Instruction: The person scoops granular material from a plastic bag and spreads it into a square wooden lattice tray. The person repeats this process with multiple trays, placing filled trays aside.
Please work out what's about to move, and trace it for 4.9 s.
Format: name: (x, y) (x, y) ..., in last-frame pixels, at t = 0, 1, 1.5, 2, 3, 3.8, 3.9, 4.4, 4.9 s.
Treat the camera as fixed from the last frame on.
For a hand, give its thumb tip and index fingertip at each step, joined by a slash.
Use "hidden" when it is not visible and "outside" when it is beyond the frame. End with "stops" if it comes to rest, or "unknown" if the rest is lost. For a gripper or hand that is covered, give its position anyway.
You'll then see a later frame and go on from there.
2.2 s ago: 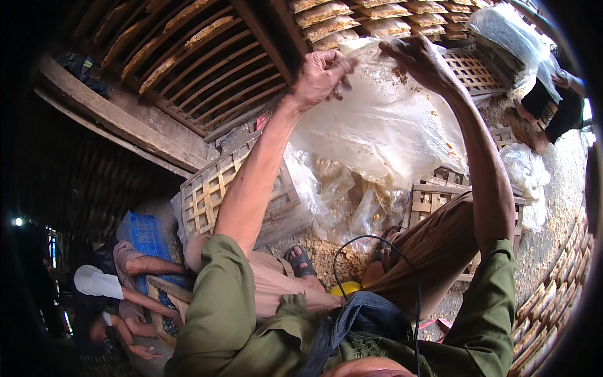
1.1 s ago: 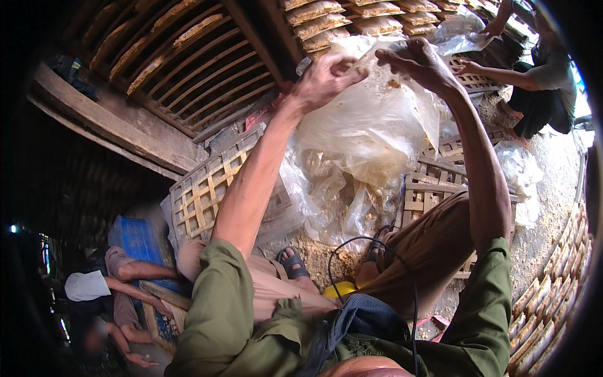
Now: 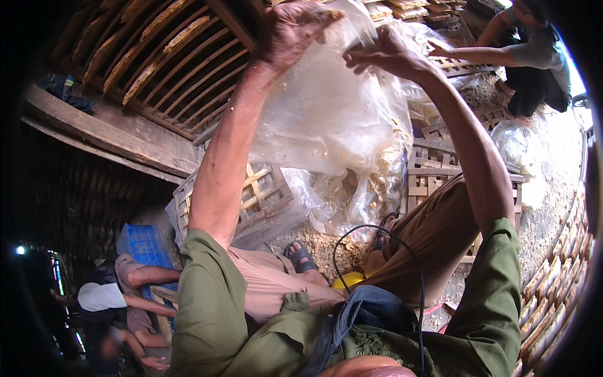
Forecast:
translucent plastic sheet: (325, 99) (296, 88) (279, 86) (306, 92) (274, 90) (297, 97) (289, 96) (272, 107) (332, 142)
left hand: (336, 20)/(338, 15) (250, 7)/outside (207, 24)/(209, 18) (302, 34)/(306, 28) (193, 22)/(196, 19) (260, 12)/(264, 5) (226, 21)/(226, 13) (176, 64)/(180, 67) (329, 71)/(320, 51)
right hand: (345, 60)/(351, 52) (368, 84)/(368, 82) (374, 85)/(376, 84) (320, 63)/(327, 51) (377, 77)/(374, 72) (341, 68)/(341, 65) (351, 72)/(349, 70) (382, 46)/(378, 47) (325, 54)/(326, 54)

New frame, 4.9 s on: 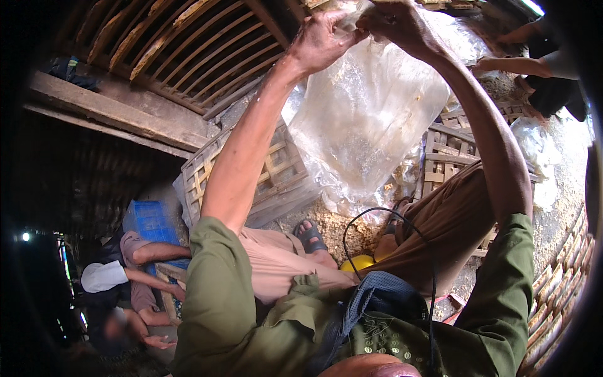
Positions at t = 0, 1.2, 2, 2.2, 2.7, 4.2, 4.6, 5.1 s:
translucent plastic sheet: (363, 113) (382, 66) (353, 62) (334, 58) (328, 57) (241, 169) (263, 161) (261, 166)
woven bamboo lattice tray: (462, 160) (462, 160) (462, 160) (462, 160) (462, 160) (462, 160) (462, 160) (491, 180)
left hand: (365, 38)/(355, 17) outside outside outside outside (180, 208)/(187, 203) (198, 196)/(187, 191) (207, 160)/(205, 149)
right hand: (363, 20)/(363, 20) (405, 6)/outside (392, 38)/(394, 37) (383, 42)/(396, 40) (416, 41)/(419, 43) (301, 177)/(291, 174) (332, 142)/(325, 123) (480, 210)/(488, 196)

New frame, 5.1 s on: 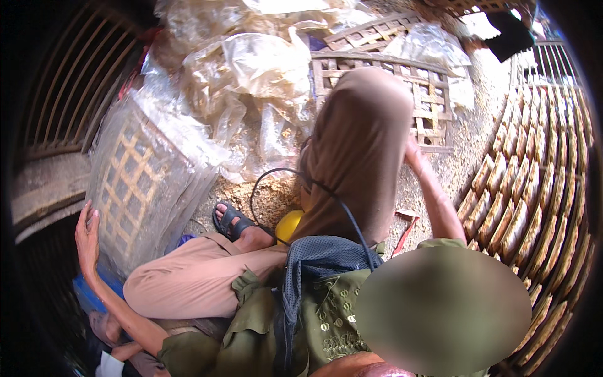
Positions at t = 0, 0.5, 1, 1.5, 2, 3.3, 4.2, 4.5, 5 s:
translucent plastic sheet: (146, 184) (90, 235) stops
woven bamboo lattice tray: (396, 92) (396, 81) outside outside (209, 24) (224, 53) (209, 44) (228, 62) (190, 71)
left hand: (95, 214)/(89, 202) (136, 148)/(131, 128) (149, 146)/(143, 129) (149, 68)/(171, 61) (97, 97)/(123, 97) (143, 94)/(143, 106) (118, 92)/(119, 93) (120, 89)/(126, 85) (84, 110)/(101, 105)
right hand: (393, 125)/(397, 109) (412, 108)/(411, 101) outside outside outside outside outside outside outside/(265, 3)

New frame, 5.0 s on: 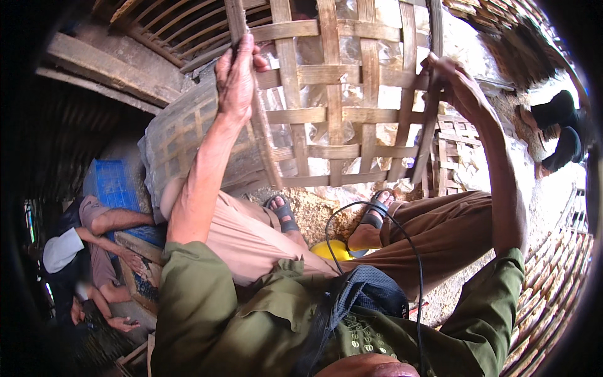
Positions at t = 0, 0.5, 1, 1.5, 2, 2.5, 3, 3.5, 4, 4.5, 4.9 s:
woven bamboo lattice tray: (341, 80) (351, 110) (363, 100) (398, 84) (388, 68) (394, 69) (400, 45) (411, 48) (410, 41) (385, 63) (365, 53)
left hand: (248, 41)/(261, 50) (254, 38)/(266, 51) (268, 34)/(279, 39) (321, 101)/(324, 97) (301, 63)/(307, 75) (313, 76)/(308, 89) (302, 73)/(303, 89) (329, 98)/(328, 95) (321, 75)/(324, 90) (271, 26)/(291, 32) (273, 22)/(283, 38)
right hand: (430, 62)/(423, 68) (432, 65)/(430, 70) (447, 46)/(444, 62) (485, 45)/(477, 53) (480, 44)/(474, 59) (404, 72)/(409, 68) (478, 44)/(495, 38) (501, 47)/(484, 53) (497, 47)/(480, 55) (478, 46)/(466, 62) (458, 50)/(455, 51)

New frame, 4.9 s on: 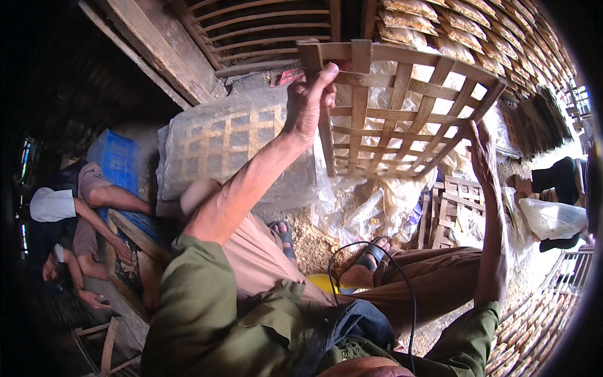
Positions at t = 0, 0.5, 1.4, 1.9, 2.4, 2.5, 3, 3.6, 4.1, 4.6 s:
woven bamboo lattice tray: (398, 113) (392, 135) (384, 136) (389, 139) (426, 120) (431, 134) (421, 126) (427, 142) (422, 137) (417, 144)
left hand: (334, 67)/(335, 84) (348, 101)/(343, 118) (333, 110)/(332, 120) (334, 104)/(332, 122) (346, 105)/(349, 101) (355, 128)/(356, 122) (352, 115)/(351, 120) (349, 139)/(348, 145) (344, 125)/(334, 120) (349, 129)/(346, 131)
right hand: (474, 121)/(470, 121) (380, 140)/(385, 106) (371, 138)/(361, 108) (463, 118)/(469, 111) (512, 107)/(502, 111) (520, 108)/(510, 112) (508, 110)/(498, 114) (519, 120)/(511, 127) (513, 114)/(504, 122) (509, 114)/(505, 122)

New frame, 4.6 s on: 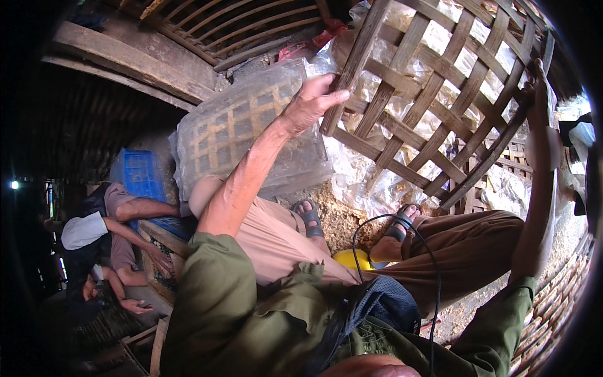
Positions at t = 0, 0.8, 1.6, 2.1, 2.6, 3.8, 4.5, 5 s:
woven bamboo lattice tray: (435, 99) (466, 74) (381, 51) (398, 68) (415, 84) (420, 98) (428, 95) (417, 107)
left hand: (352, 93)/(352, 96) (356, 111)/(348, 89) (316, 57)/(323, 57) (313, 62)/(325, 60) (337, 74)/(346, 71) (339, 82)/(351, 84) (341, 80)/(351, 84) (345, 89)/(355, 91)
right hand: (533, 60)/(530, 70) (551, 61)/(537, 58) (428, 82)/(432, 51) (452, 54)/(474, 27) (463, 56)/(461, 67) (486, 57)/(490, 51) (492, 45)/(508, 28) (482, 58)/(491, 58)

